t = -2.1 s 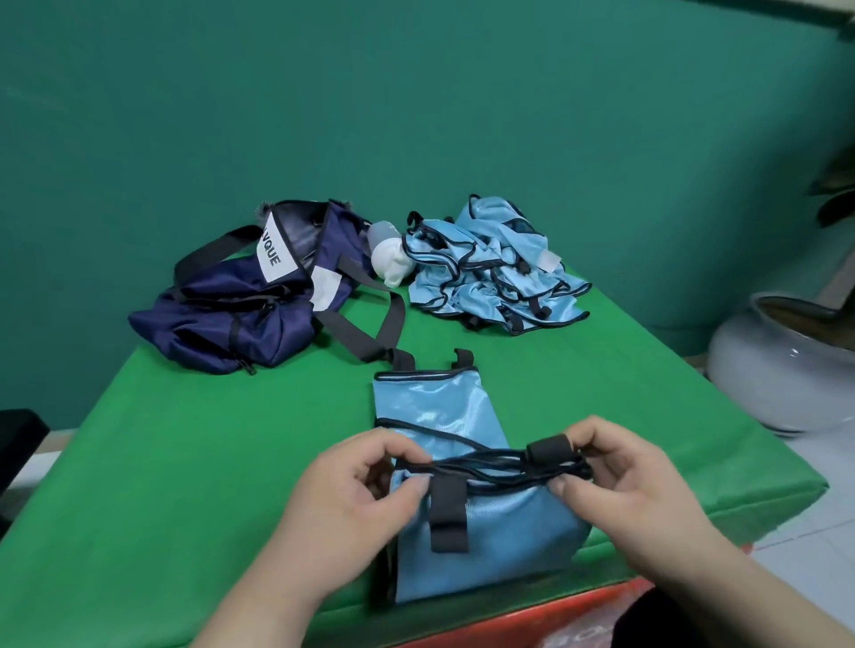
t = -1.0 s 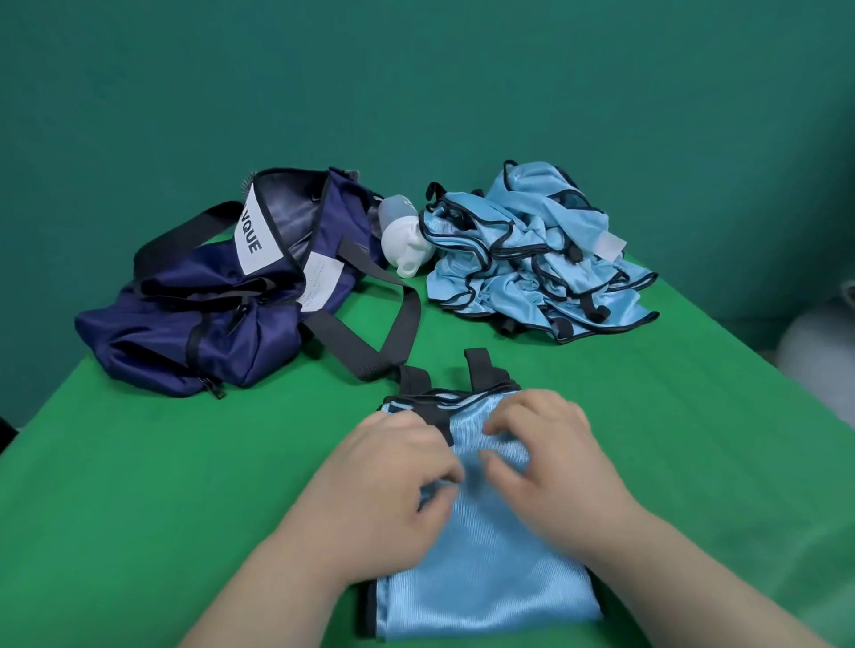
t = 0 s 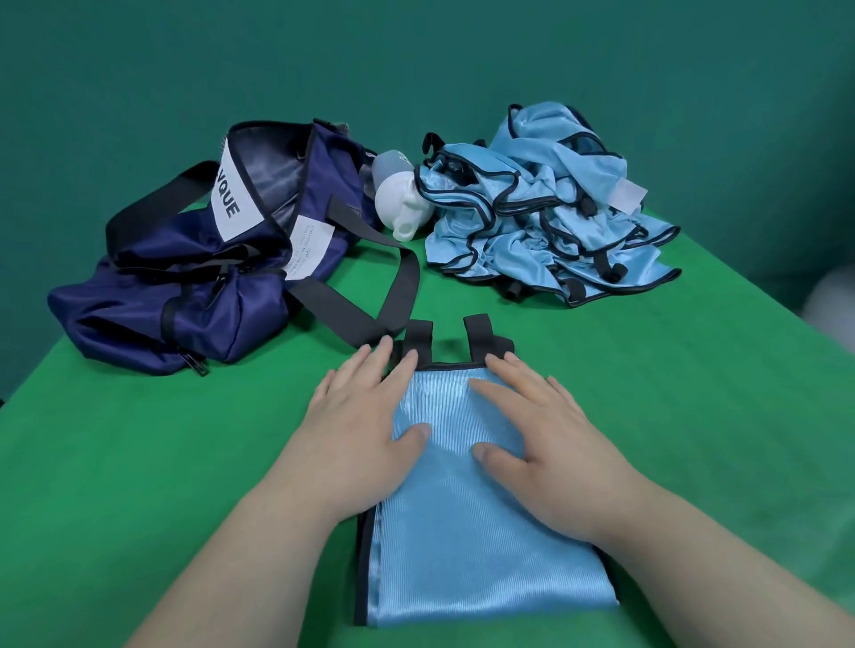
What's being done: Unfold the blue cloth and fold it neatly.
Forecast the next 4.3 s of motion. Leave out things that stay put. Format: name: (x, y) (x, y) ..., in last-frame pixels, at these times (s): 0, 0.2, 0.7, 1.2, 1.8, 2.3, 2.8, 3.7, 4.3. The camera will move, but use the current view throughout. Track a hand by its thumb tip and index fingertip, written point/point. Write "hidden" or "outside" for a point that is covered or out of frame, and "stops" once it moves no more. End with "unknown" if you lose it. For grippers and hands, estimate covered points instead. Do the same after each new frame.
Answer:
light blue bib with black trim: (468, 494) (474, 491) (470, 472) (469, 477) (469, 459) (490, 511) (484, 520) (479, 503) (474, 510)
left hand: (427, 411)/(410, 333) (449, 428)/(437, 343) (460, 540)/(436, 431) outside/(476, 558) (413, 535)/(439, 533) (423, 584)/(416, 537) (420, 496)/(410, 463) (475, 537)/(465, 450) (468, 580)/(440, 439)
right hand: (473, 441)/(466, 370) (523, 409)/(502, 367) (532, 494)/(510, 426) (564, 609)/(546, 591) (549, 568)/(551, 525) (594, 529)/(612, 519) (551, 477)/(552, 465) (509, 522)/(498, 422) (507, 553)/(512, 421)

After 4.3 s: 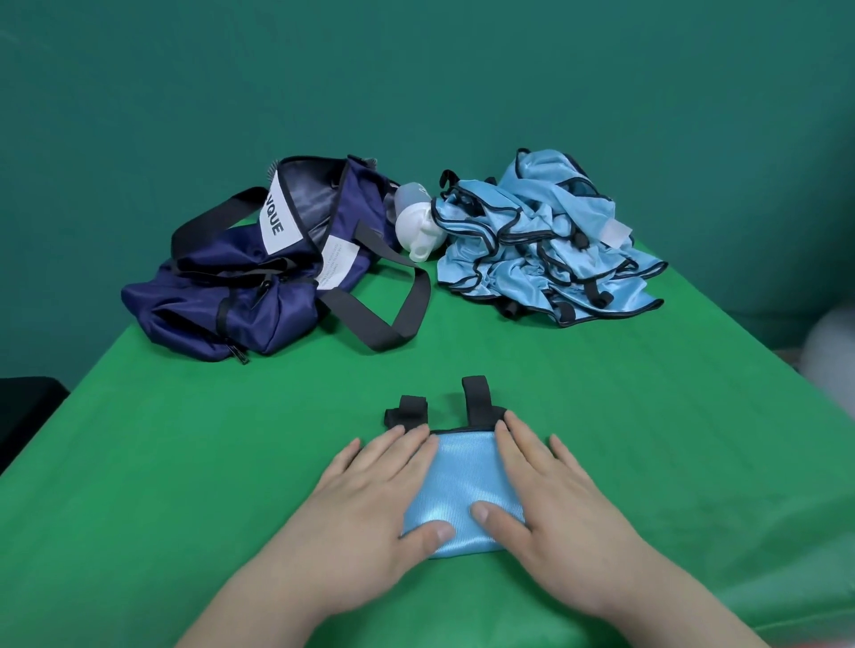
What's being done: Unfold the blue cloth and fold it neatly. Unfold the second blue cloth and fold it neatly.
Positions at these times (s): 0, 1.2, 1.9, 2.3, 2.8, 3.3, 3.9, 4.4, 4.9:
light blue bib with black trim: (464, 488) (194, 412) stops
light blue bib with black trim: hidden hidden hidden hidden hidden hidden (474, 233) (480, 240) (468, 305)
left hand: (452, 524)/(438, 422) (179, 427)/(169, 381) (297, 406)/(301, 366) (414, 390)/(414, 353) (424, 371)/(426, 345) (412, 369)/(419, 341) (411, 371)/(421, 343) (422, 369)/(424, 340) (448, 404)/(444, 347)
right hand: (484, 506)/(498, 413) (186, 462)/(254, 364) (347, 446)/(347, 376) (500, 356)/(500, 317) (516, 272)/(519, 247) (482, 235)/(486, 218) (486, 225)/(481, 198) (508, 330)/(494, 322) (491, 446)/(490, 390)

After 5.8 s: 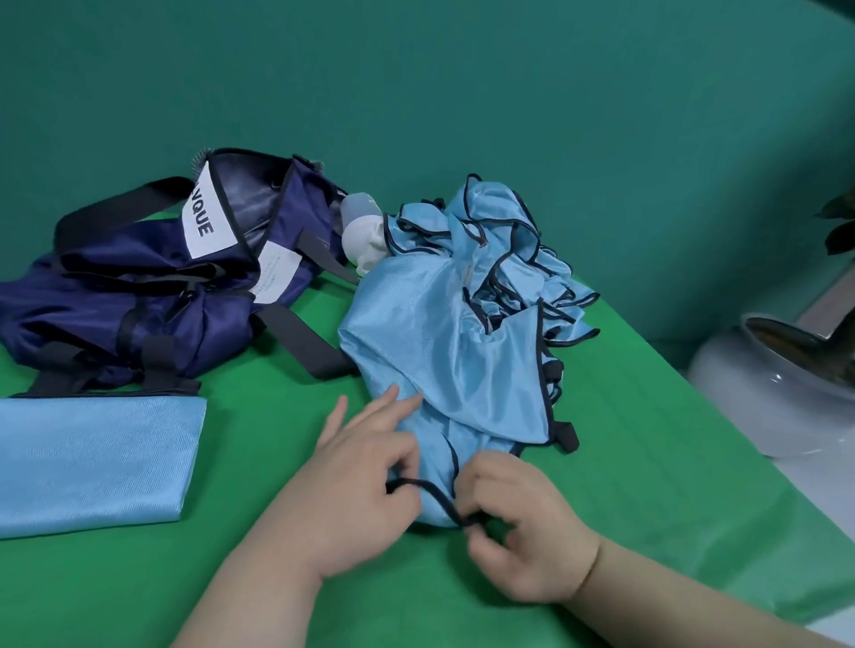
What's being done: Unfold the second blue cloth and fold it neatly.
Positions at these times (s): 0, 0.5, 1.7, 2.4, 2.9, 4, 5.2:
light blue bib with black trim: (444, 367) (446, 364) (429, 374) (457, 377) outside hidden hidden
left hand: (416, 491)/(400, 493) (420, 469)/(404, 468) (302, 469)/(317, 470) (302, 486)/(327, 469) unknown
right hand: (470, 510)/(461, 509) (450, 507)/(453, 472) (465, 473)/(458, 465) (546, 425)/(538, 416) outside unknown

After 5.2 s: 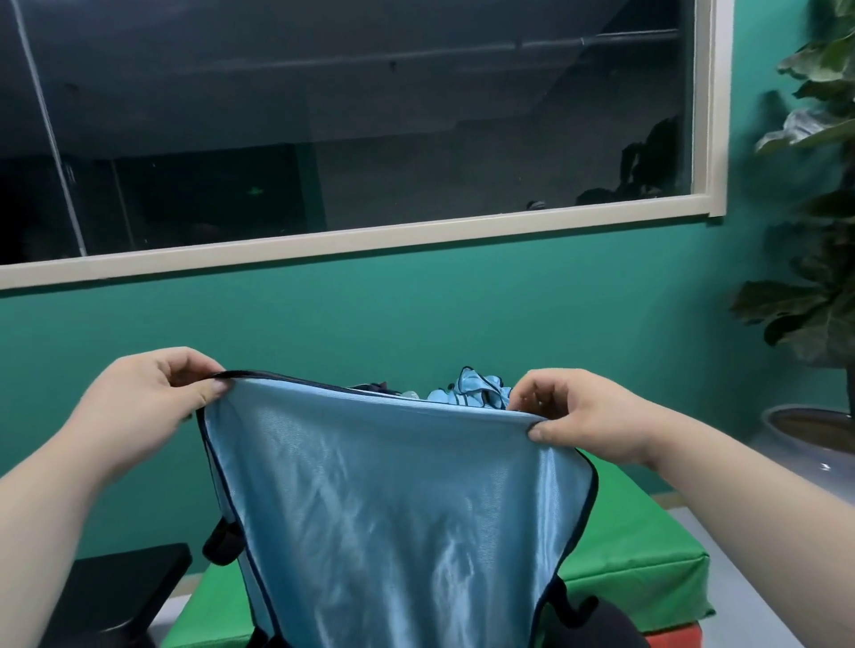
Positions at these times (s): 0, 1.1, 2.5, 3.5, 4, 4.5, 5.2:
light blue bib with black trim: (401, 521) (409, 548) (404, 511) (423, 344) (438, 371) (465, 544) (471, 521)
left hand: (227, 383)/(230, 371) (223, 414)/(240, 407) (230, 409)/(225, 416) (314, 257)/(312, 253) (323, 366)/(325, 366) (334, 551)/(335, 557) (372, 471)/(371, 473)
right hand: (532, 436)/(508, 416) (534, 462)/(550, 441) (550, 340)/(555, 354) (508, 221)/(503, 227) (566, 316)/(564, 320) (595, 482)/(602, 499) (564, 439)/(565, 448)

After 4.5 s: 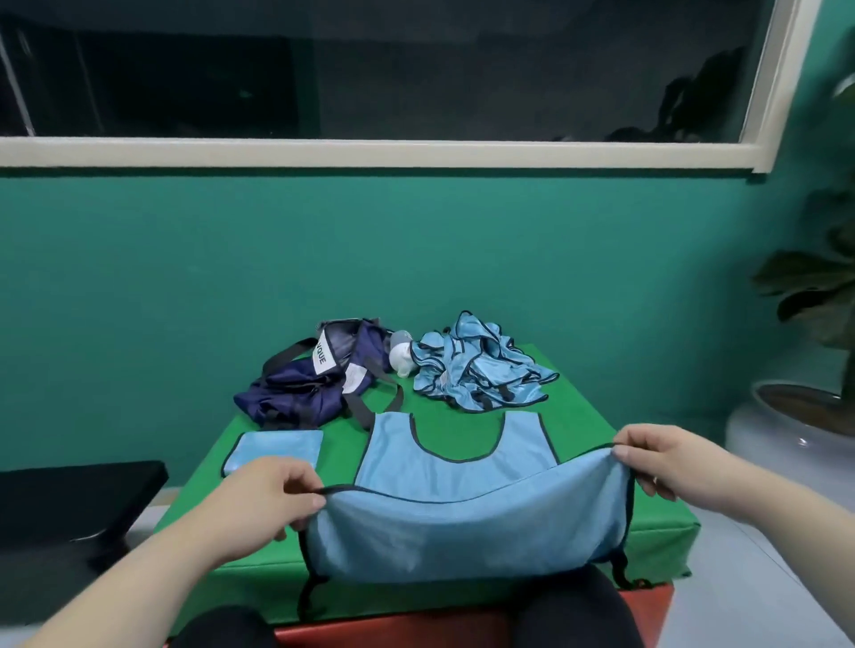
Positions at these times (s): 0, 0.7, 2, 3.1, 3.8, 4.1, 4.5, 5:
light blue bib with black trim: (465, 508) (465, 475) (467, 464) (449, 464) (443, 465) (441, 463) (425, 459) (420, 460)
left hand: (315, 503)/(316, 510) (362, 414)/(361, 417) (394, 483)/(399, 460) (375, 524)/(345, 513) (342, 515)/(343, 506) (343, 524)/(339, 510) (338, 509)/(324, 508) (338, 476)/(333, 484)
right hand: (614, 453)/(622, 472) (574, 399)/(573, 408) (461, 476)/(471, 465) (389, 484)/(389, 473) (385, 490)/(383, 479) (380, 485)/(381, 481) (358, 476)/(345, 465) (362, 488)/(350, 452)

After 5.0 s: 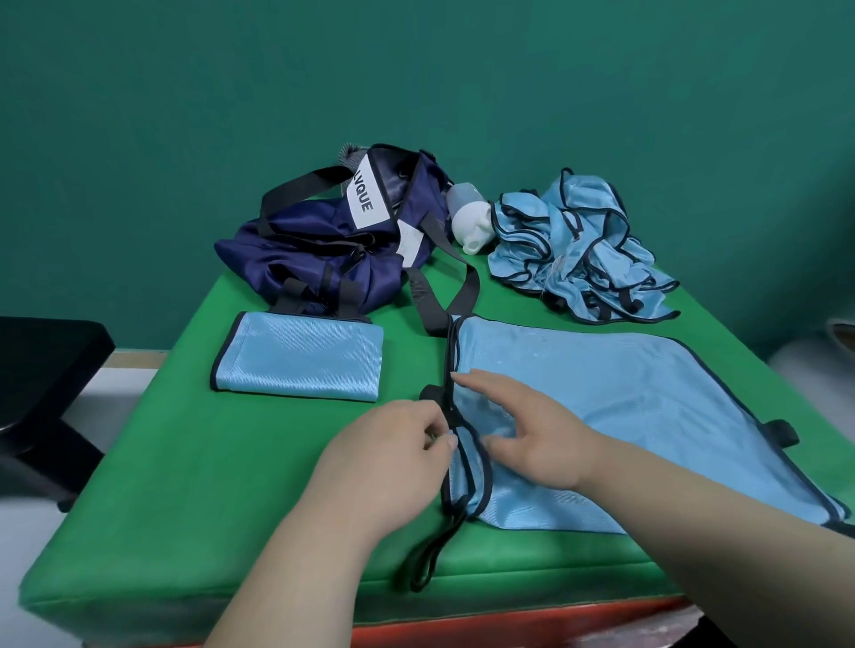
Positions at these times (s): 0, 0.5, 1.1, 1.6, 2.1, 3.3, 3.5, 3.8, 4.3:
light blue bib with black trim: (621, 425) (624, 423) (610, 417) (619, 429) (620, 432) (630, 433) (627, 428) (655, 446) (711, 487)
left hand: (454, 428)/(442, 441) (487, 454)/(480, 458) (474, 483)/(456, 490) (518, 498)/(495, 506) (588, 594)/(558, 553) (466, 520)/(481, 519) (442, 513)/(461, 507) (441, 520)/(476, 509) (483, 497)/(542, 509)
right hand: (478, 442)/(451, 375) (477, 413)/(455, 383) (456, 369)/(440, 339) (583, 432)/(552, 406) (776, 532)/(747, 488) (786, 524)/(795, 513) (818, 514)/(819, 518) outside outside

